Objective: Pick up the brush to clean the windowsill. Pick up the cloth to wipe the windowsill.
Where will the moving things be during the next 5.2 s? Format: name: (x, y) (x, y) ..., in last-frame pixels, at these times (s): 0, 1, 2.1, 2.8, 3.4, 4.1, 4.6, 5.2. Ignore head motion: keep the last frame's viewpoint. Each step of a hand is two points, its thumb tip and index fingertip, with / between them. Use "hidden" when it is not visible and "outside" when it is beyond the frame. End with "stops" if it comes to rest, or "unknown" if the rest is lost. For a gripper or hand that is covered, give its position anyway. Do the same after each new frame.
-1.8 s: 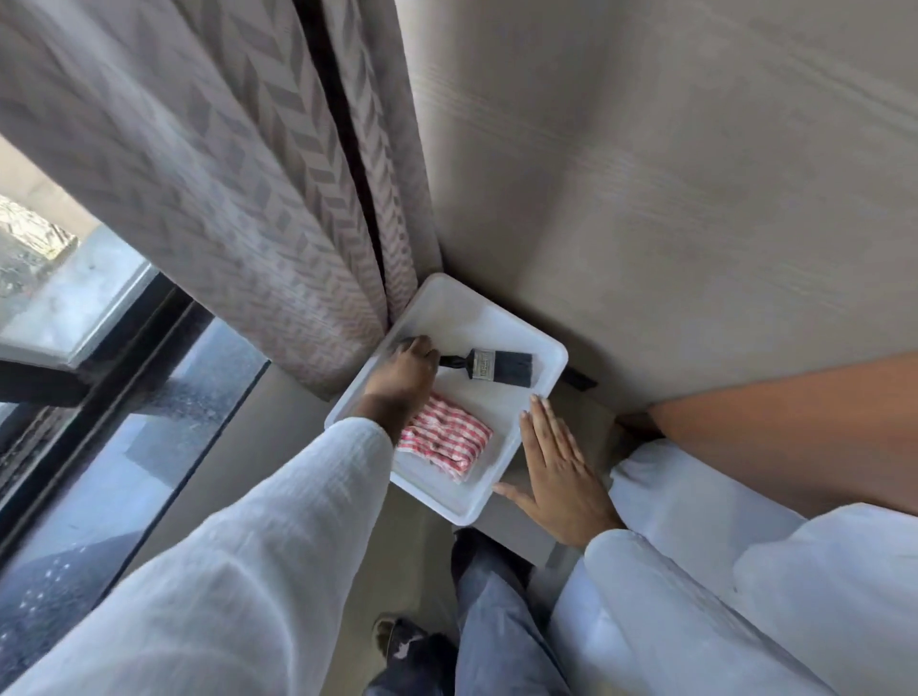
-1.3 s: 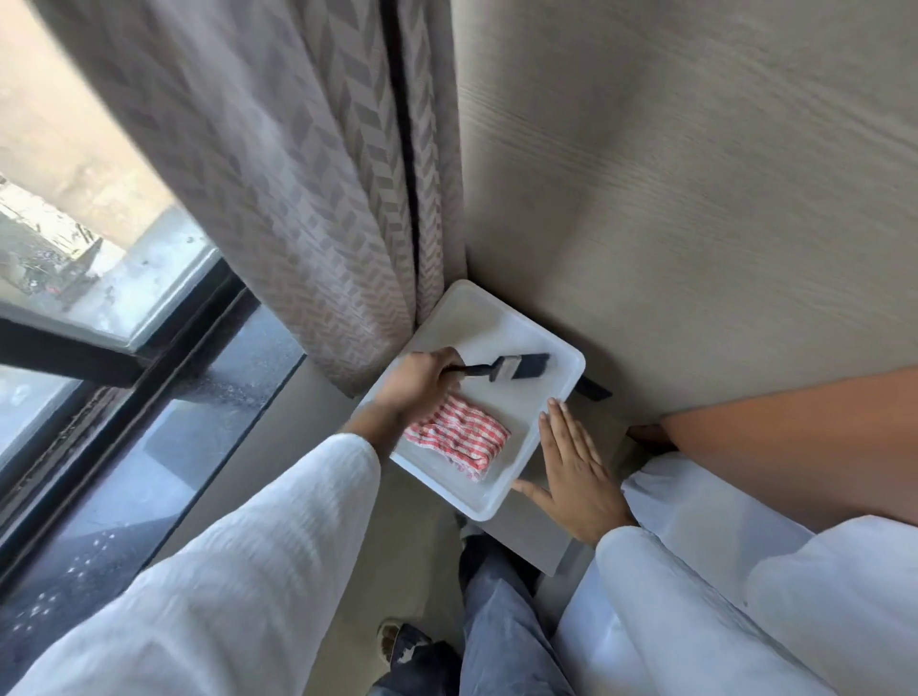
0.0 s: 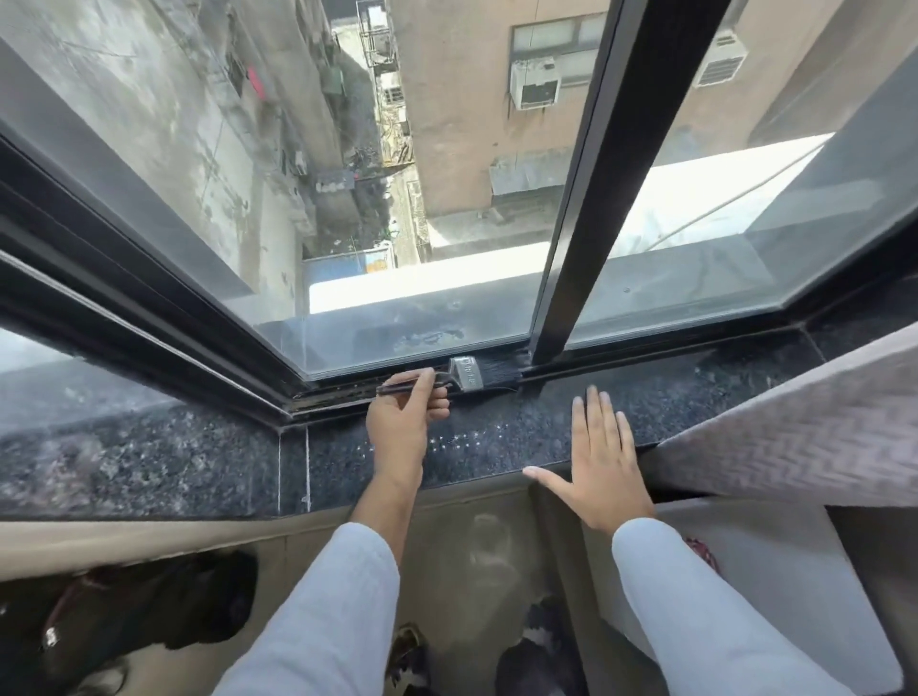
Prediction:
black paintbrush: (459, 376) (310, 402) (399, 415) (648, 378) (641, 382) stops
red and white checked cloth: (700, 554) (700, 554) (700, 554) (700, 554) (700, 554) (730, 622) (653, 476) (508, 353)
left hand: (427, 374)/(437, 381) (318, 408)/(314, 402) (350, 451)/(372, 434) (610, 386)/(605, 382) (658, 525)/(656, 511) (727, 601)/(728, 576) (640, 494)/(632, 456) (475, 383)/(488, 359)
right hand: (528, 467)/(582, 401) (529, 469)/(582, 404) (547, 476)/(598, 416) (553, 496)/(604, 429) (676, 626)/(719, 597) (725, 653)/(774, 621) (640, 493)/(649, 475) (538, 504)/(583, 429)

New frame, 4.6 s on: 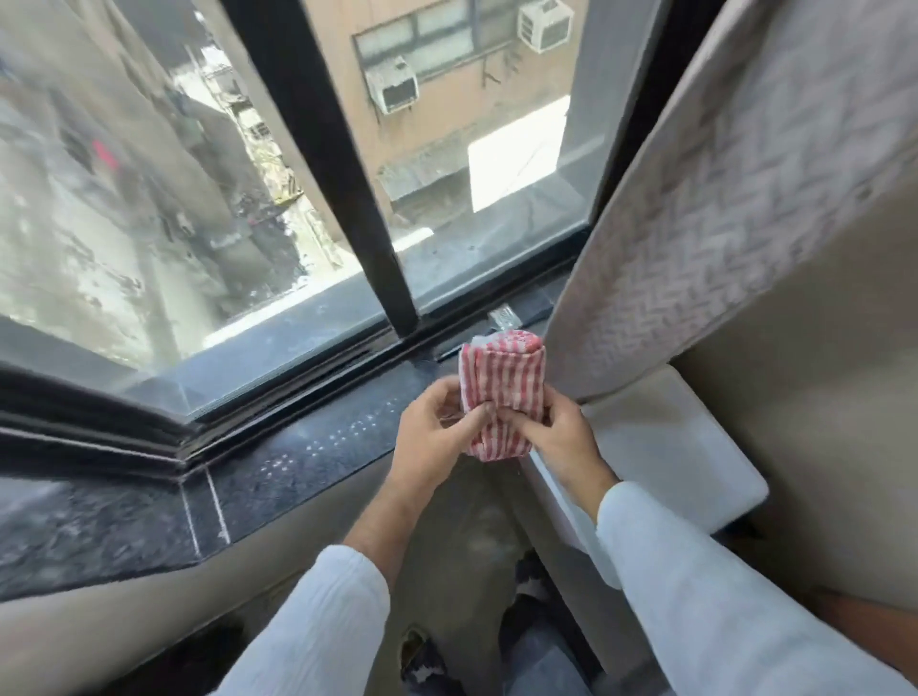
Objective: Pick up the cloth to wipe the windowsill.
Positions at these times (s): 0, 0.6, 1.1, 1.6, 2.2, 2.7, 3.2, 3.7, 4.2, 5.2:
red and white checked cloth: (502, 393) (343, 332) (255, 397) (256, 396) (366, 345) (358, 414) (243, 450) (262, 431) (358, 485) (655, 482)
left hand: (491, 411)/(479, 382) (339, 369)/(343, 344) (252, 424)/(267, 408) (249, 427)/(258, 404) (348, 388)/(361, 343) (374, 435)/(382, 424) (248, 503)/(251, 453) (300, 465)/(293, 449) (367, 506)/(378, 493) (617, 481)/(619, 479)
right hand: (497, 411)/(500, 394) (439, 457)/(460, 379) (443, 457)/(459, 378) (438, 462)/(457, 379) (439, 466)/(453, 376) (441, 469)/(455, 378) (441, 469)/(456, 379) (441, 472)/(457, 382) (457, 480)/(456, 379) (658, 552)/(692, 524)

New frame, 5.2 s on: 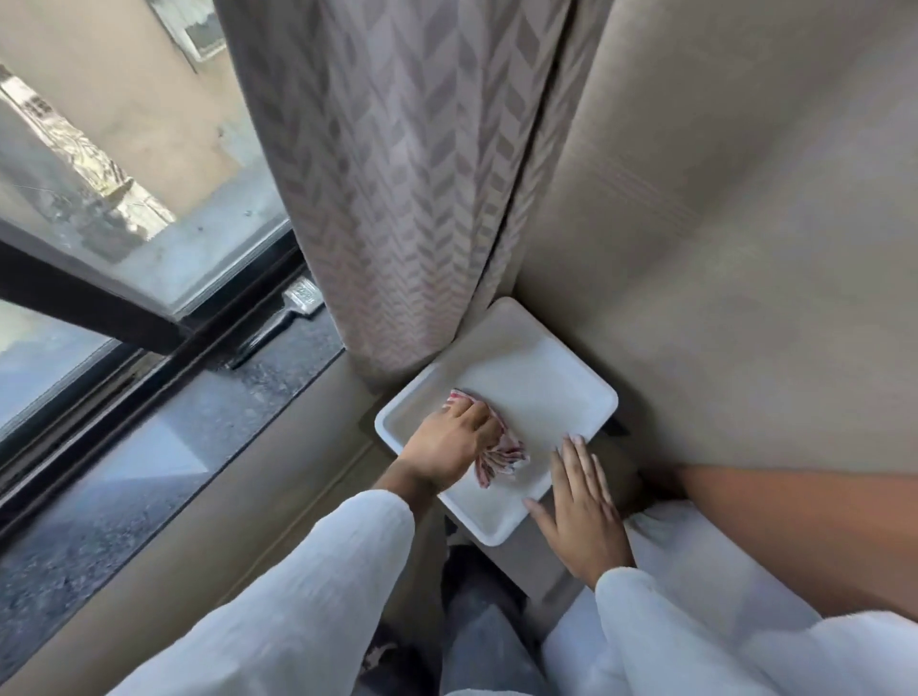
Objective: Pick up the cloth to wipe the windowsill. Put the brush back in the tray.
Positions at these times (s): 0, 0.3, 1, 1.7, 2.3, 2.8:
black paintbrush: (296, 304) (296, 304) (296, 304) (212, 372) (519, 388) (526, 402)
red and white checked cloth: (491, 442) (485, 444) (380, 481) stops
left hand: (475, 440)/(480, 435) (464, 473)/(465, 446) (162, 510)/(104, 486) (168, 511)/(111, 491) (170, 510)/(106, 487) (166, 504)/(99, 484)
right hand: (529, 496)/(560, 455) (515, 488)/(542, 436) (282, 465)/(289, 381) (185, 417)/(179, 416) (500, 398)/(485, 374) (460, 415)/(449, 392)

